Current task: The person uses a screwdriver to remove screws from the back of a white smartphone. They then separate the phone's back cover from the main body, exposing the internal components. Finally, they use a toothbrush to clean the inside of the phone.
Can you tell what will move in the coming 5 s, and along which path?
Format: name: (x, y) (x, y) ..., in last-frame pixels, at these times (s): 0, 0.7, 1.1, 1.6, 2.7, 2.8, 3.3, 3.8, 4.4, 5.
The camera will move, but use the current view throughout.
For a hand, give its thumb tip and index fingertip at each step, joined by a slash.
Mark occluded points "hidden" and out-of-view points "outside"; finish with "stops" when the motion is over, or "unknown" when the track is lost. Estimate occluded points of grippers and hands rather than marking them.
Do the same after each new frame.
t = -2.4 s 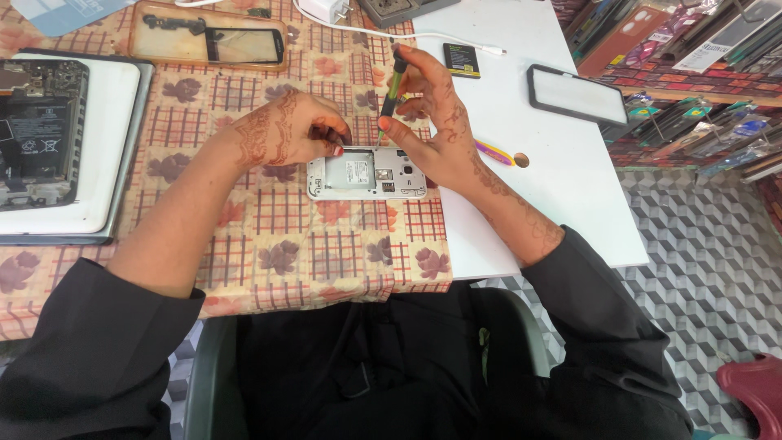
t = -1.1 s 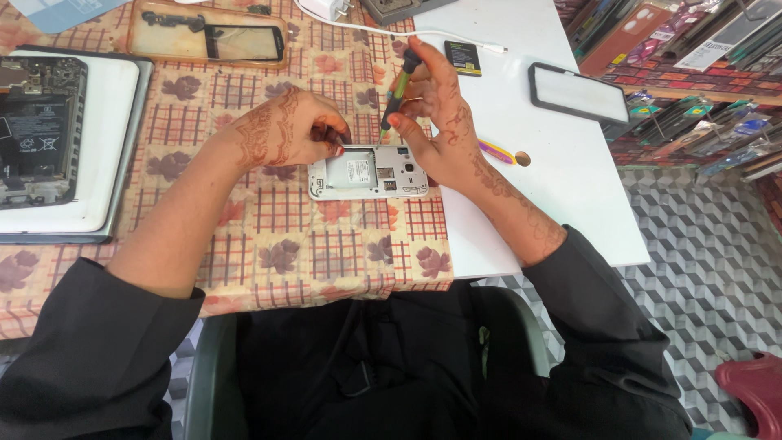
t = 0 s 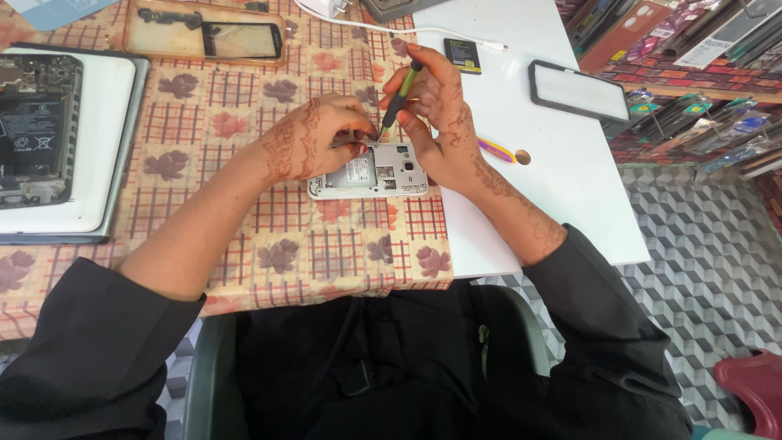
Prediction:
green and black screwdriver: (401, 95) (417, 86) (417, 88) (431, 84) (415, 109) (413, 109) (412, 110) (418, 115) stops
left hand: (357, 153)/(369, 140) (342, 137)/(338, 131) (278, 141)/(279, 120) (270, 147)/(277, 128) (272, 141)/(278, 118) (273, 141)/(278, 118) (274, 140)/(279, 119) (274, 143)/(278, 121) (322, 139)/(312, 114) (371, 201)/(389, 168)
right hand: (405, 116)/(417, 54) (410, 106)/(447, 45) (414, 105)/(444, 46) (425, 100)/(460, 42) (417, 124)/(421, 64) (416, 126)/(419, 67) (414, 129)/(412, 72) (407, 122)/(403, 107) (410, 145)/(435, 83) (420, 136)/(451, 70)

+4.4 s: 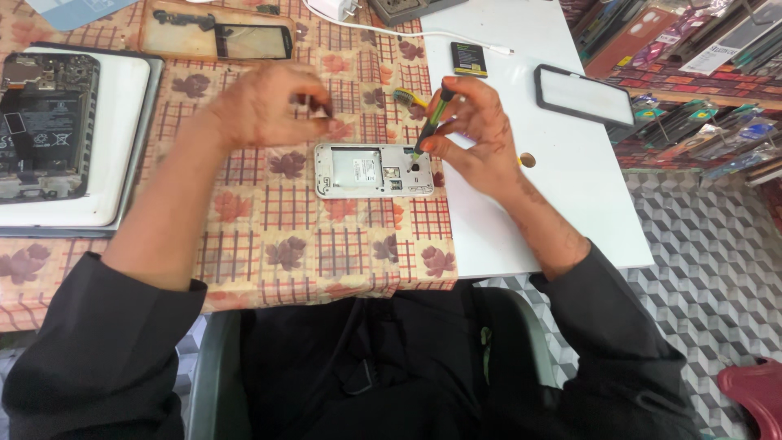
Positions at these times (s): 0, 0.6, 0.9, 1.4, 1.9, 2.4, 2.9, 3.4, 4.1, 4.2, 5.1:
left hand: (333, 138)/(324, 113) (381, 200)/(399, 168) (382, 200)/(398, 171) (380, 201)/(398, 171) (380, 202)/(397, 172) (380, 203)/(397, 174) (397, 176)/(398, 159) (399, 177)/(404, 167) (398, 192)/(401, 165) stops
right hand: (421, 145)/(448, 83) (431, 136)/(464, 71) (432, 138)/(469, 59) (433, 145)/(458, 71) (428, 139)/(456, 59) (435, 145)/(452, 75) (443, 131)/(458, 80) (443, 131)/(456, 82) (440, 129)/(454, 85) (439, 136)/(453, 83) (430, 139)/(446, 91)

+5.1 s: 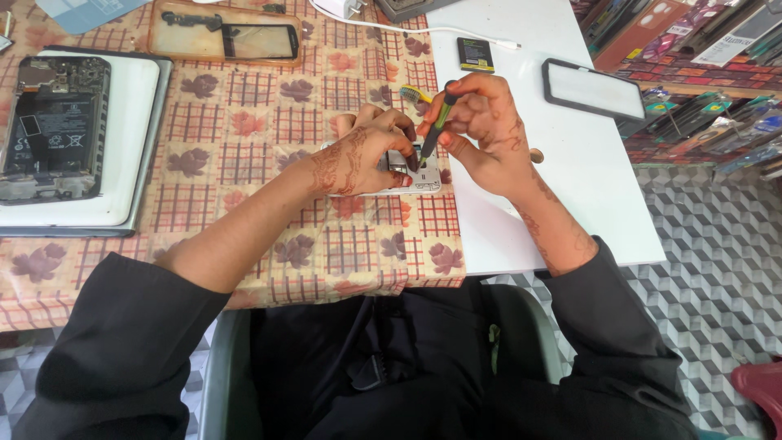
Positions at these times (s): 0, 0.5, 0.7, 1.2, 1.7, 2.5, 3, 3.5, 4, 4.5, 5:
green and black screwdriver: (436, 125) (440, 126) (439, 125) (440, 118) (435, 119) (442, 120) (447, 122) (451, 114) (432, 124) (412, 147) (403, 161)
smartphone main body: (384, 165) (383, 166) (382, 165) (377, 166) (377, 166) (389, 167) (388, 167) (388, 167) (393, 168) (408, 176) (406, 181)
white phone back cover frame: (391, 165) (391, 166) (391, 165) (384, 166) (384, 166) (396, 167) (395, 167) (396, 167) (400, 168) (415, 176) (411, 185)
left hand: (405, 191)/(405, 169) (404, 194)/(409, 174) (408, 192)/(405, 176) (347, 119)/(349, 119) (267, 95)/(286, 94) (291, 143)/(304, 120) (329, 171)/(343, 129) (328, 174)/(339, 137) (332, 171)/(353, 142) (354, 186)/(370, 152) (352, 187)/(367, 151)
right hand: (436, 136)/(452, 88) (439, 137)/(461, 87) (440, 137)/(465, 84) (441, 126)/(462, 76) (435, 126)/(451, 82) (437, 130)/(449, 84) (449, 123)/(461, 99) (457, 109)/(484, 68) (438, 124)/(461, 88) (421, 144)/(453, 107) (408, 167)/(431, 134)

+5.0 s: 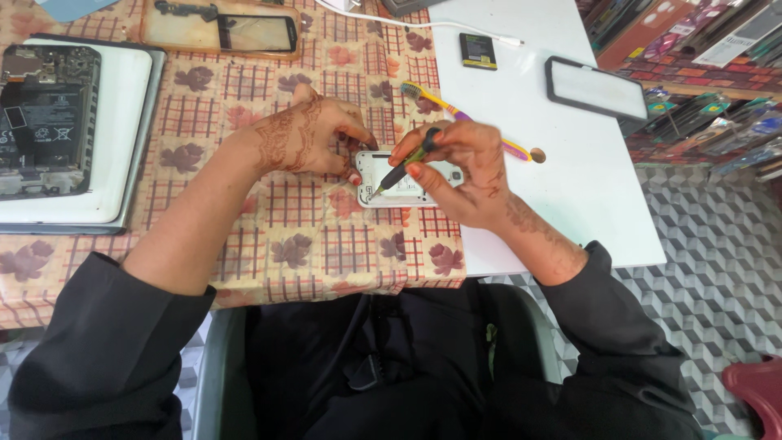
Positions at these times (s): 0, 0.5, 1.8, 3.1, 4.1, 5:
green and black screwdriver: (407, 164) (389, 158) (397, 146) (402, 138) (402, 138) (401, 122)
left hand: (354, 188)/(370, 152) (358, 192)/(385, 157) (357, 221)/(382, 175) (301, 148)/(313, 131) (323, 161)/(324, 134) (301, 156)/(300, 130)
right hand: (412, 169)/(436, 137) (399, 173)/(413, 127) (402, 163)/(424, 105) (404, 148)/(441, 108) (404, 150)/(438, 104) (406, 136)/(441, 99)

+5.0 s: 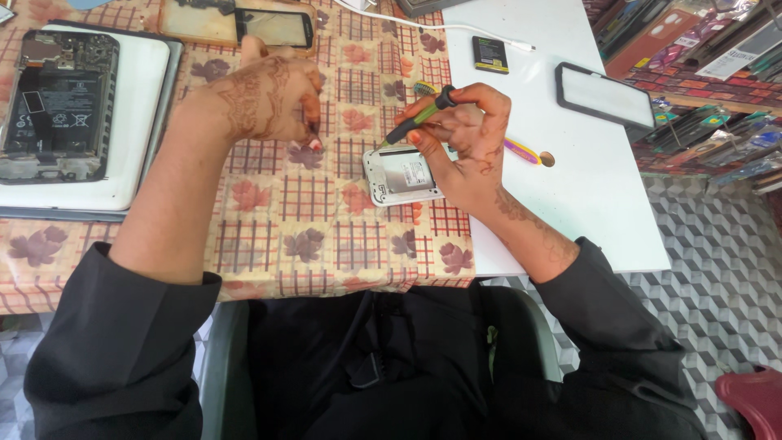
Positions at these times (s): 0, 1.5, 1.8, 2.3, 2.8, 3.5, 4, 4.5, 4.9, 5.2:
green and black screwdriver: (413, 121) (411, 120) (414, 116) (424, 111) (442, 101) (425, 117) (426, 117) (469, 95) (460, 109) (457, 129)
left hand: (308, 151)/(308, 126) (352, 161)/(367, 139) (356, 164)/(367, 142) (359, 165)/(365, 144) (365, 180)/(373, 160) (301, 134)/(304, 110) (316, 150)/(315, 120) (308, 147)/(310, 104) (329, 134)/(316, 108) (382, 219)/(397, 147)
right hand: (417, 135)/(454, 99) (410, 135)/(446, 98) (415, 129)/(457, 92) (426, 124)/(472, 83) (437, 114)/(494, 77) (422, 119)/(409, 107) (425, 118)/(409, 102) (464, 93)/(450, 68) (458, 107)/(444, 86) (460, 129)/(440, 111)

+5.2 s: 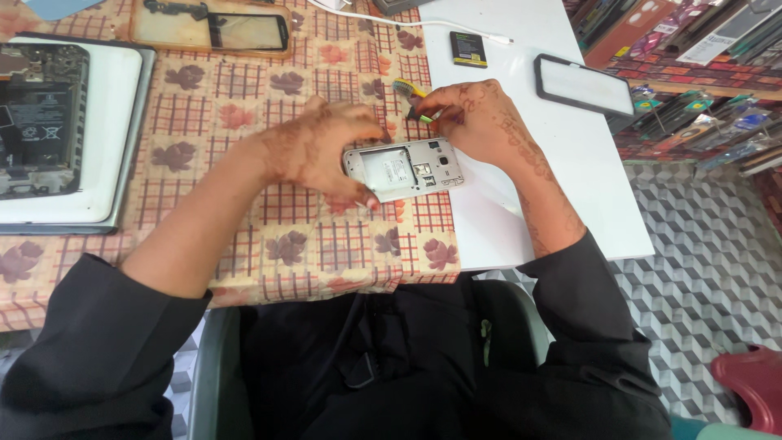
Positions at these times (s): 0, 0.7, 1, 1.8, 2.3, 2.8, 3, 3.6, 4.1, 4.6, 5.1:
smartphone main body: (402, 170) (389, 180) (386, 179) (389, 164) (383, 166) (383, 186) (387, 179) (390, 179) (392, 183) (394, 185) (392, 201)
white phone back cover frame: (407, 169) (384, 145) (381, 141) (354, 164) (247, 165) (194, 113) (202, 123) (213, 130) stops
left hand: (367, 218)/(379, 145) (365, 167)/(366, 128) (364, 159)/(351, 128) (325, 126)/(333, 110) (229, 140)/(244, 122) (134, 137)/(134, 118) (152, 149)/(130, 132) (226, 37)/(210, 31) (438, 337)/(424, 331) (445, 374)/(440, 366) (448, 393)/(448, 384)
right hand: (442, 124)/(421, 107) (382, 164)/(386, 137) (379, 158)/(384, 133) (408, 99)/(417, 127) (396, 203)/(377, 149) (408, 198)/(354, 177) (419, 184)/(358, 180) (419, 196)/(361, 184) (422, 167)/(380, 137) (428, 173)/(396, 126) (400, 205)/(385, 138)

